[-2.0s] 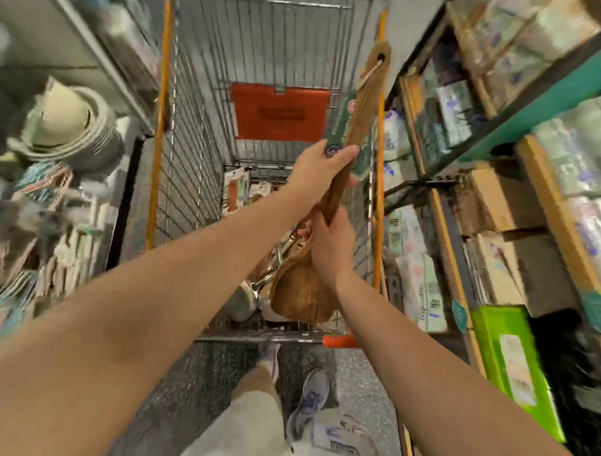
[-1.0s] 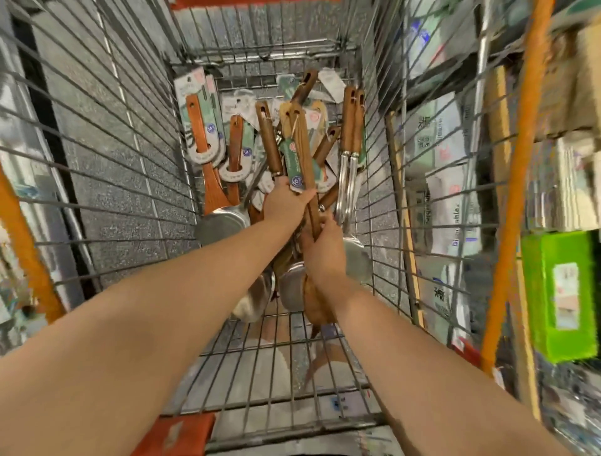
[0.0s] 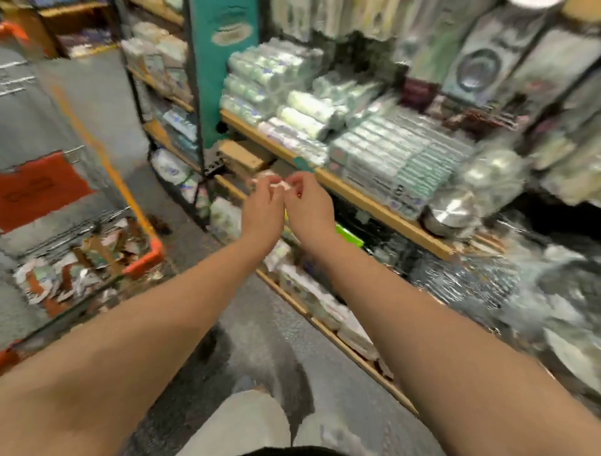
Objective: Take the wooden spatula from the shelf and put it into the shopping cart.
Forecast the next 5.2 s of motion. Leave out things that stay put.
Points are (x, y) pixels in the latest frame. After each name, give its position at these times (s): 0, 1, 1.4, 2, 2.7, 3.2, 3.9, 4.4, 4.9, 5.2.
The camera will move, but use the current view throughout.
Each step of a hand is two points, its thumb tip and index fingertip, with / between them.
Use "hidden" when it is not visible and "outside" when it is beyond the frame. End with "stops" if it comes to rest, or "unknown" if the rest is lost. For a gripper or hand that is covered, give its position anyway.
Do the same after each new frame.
light wooden spatula with green tag: hidden outside outside outside outside outside outside (437, 262) (73, 306) outside
left hand: (277, 184)/(279, 180) outside outside outside outside unknown
right hand: (288, 187)/(284, 181) outside outside outside outside outside outside (430, 231)/(424, 237) (82, 266)/(79, 277) outside

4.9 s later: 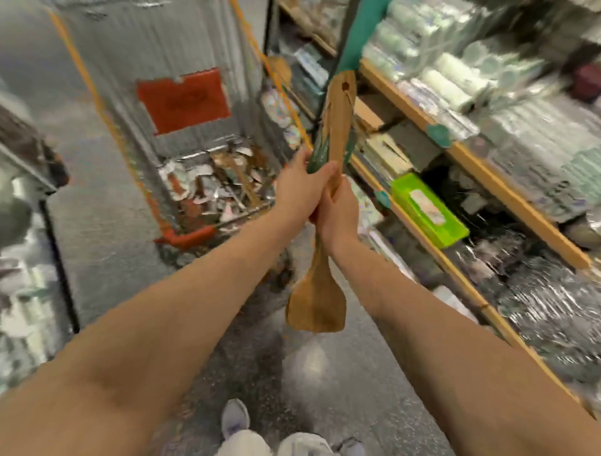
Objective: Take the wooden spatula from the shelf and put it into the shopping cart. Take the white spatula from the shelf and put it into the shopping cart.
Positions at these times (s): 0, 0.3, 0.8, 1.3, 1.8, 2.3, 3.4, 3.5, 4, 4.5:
light wooden spatula with green tag: (327, 205) (213, 148) (209, 148) (232, 195) (229, 188) (232, 164) hidden hidden hidden hidden
left hand: (334, 158)/(316, 151) (213, 97)/(206, 97) (197, 112)/(190, 117) (229, 172)/(215, 178) (233, 171)/(219, 173) (277, 133)/(279, 135) outside outside outside outside
right hand: (320, 175)/(314, 183) (208, 107)/(211, 123) (199, 125)/(202, 136) (229, 183)/(233, 186) (230, 180)/(232, 182) (280, 140)/(279, 136) outside outside outside outside

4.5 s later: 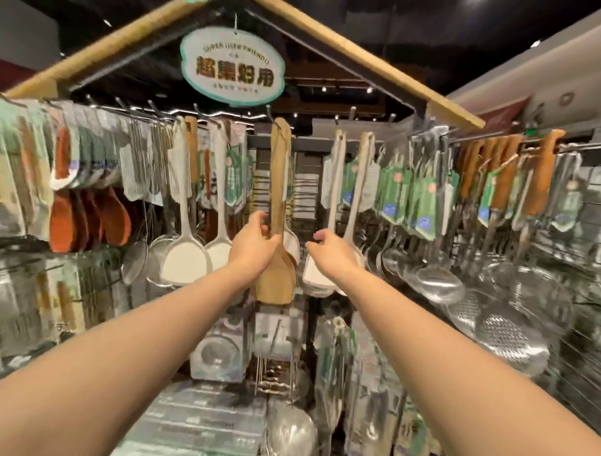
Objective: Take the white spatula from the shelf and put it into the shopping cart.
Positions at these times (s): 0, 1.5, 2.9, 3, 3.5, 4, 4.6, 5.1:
light wooden spatula with white tag: (277, 214) (263, 230) (254, 241) (251, 240) (235, 215) (232, 282) hidden hidden
left hand: (281, 232)/(264, 210) (268, 234)/(275, 232) (257, 231)/(262, 232) (255, 230)/(261, 230) (243, 218)/(252, 215) (238, 291)/(256, 282) unknown
right hand: (309, 238)/(314, 233) (274, 104)/(269, 129) (267, 100)/(267, 126) (266, 97)/(267, 124) (216, 117)/(231, 127) (225, 240)/(237, 247) unknown

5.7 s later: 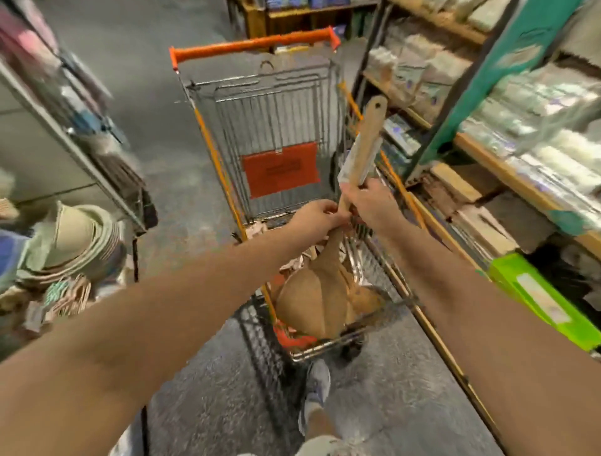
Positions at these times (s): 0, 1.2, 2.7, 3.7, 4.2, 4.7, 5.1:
light wooden spatula with white tag: (342, 218) (344, 259) hidden hidden hidden hidden hidden
left hand: (349, 211)/(348, 217) (344, 254)/(343, 258) unknown
right hand: (339, 181)/(342, 193) (345, 251)/(351, 252) unknown

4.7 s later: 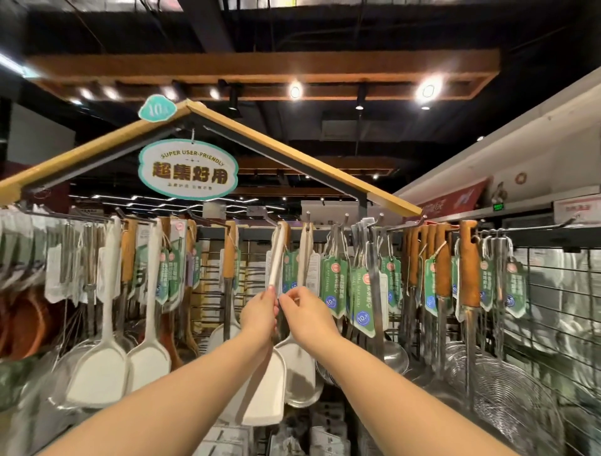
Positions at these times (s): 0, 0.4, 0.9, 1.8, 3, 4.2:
white spatula: (269, 324) (274, 324) (257, 327) (241, 348) (212, 356) (248, 354)
white spatula: (300, 291) (300, 291) (300, 291) (300, 291) (297, 309) (302, 343)
left hand: (270, 287)/(284, 299) (278, 301)/(282, 308) (266, 309)/(271, 317) (252, 318)/(248, 334) (220, 331)/(221, 347) (252, 327)/(253, 345)
right hand: (282, 289)/(281, 300) (280, 252)/(283, 261) (265, 201)/(277, 219) (256, 197)/(262, 206) (291, 283)/(304, 284) (295, 263)/(292, 266)

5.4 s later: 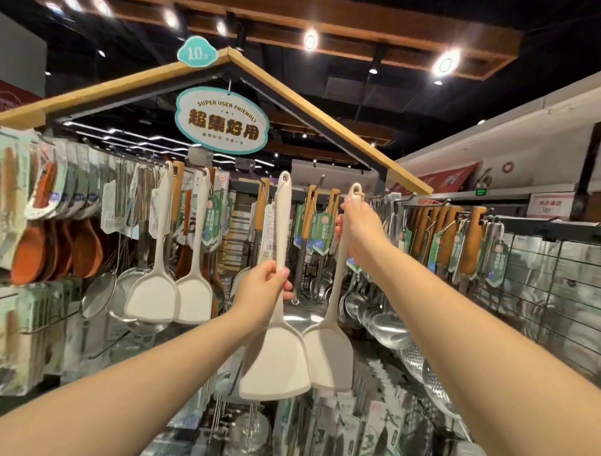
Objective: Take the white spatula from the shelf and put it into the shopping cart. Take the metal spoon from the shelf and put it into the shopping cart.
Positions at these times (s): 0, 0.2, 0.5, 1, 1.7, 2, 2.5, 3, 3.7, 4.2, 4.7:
white spatula: (279, 287) (276, 307) (244, 391) hidden hidden hidden hidden hidden hidden hidden hidden
white spatula: (336, 287) (323, 328) outside hidden hidden hidden hidden hidden hidden hidden hidden
left hand: (284, 268)/(283, 279) (281, 291)/(284, 305) (252, 378)/(260, 384) unknown
right hand: (347, 198)/(336, 208) (325, 236)/(318, 236) (283, 309)/(276, 311) unknown

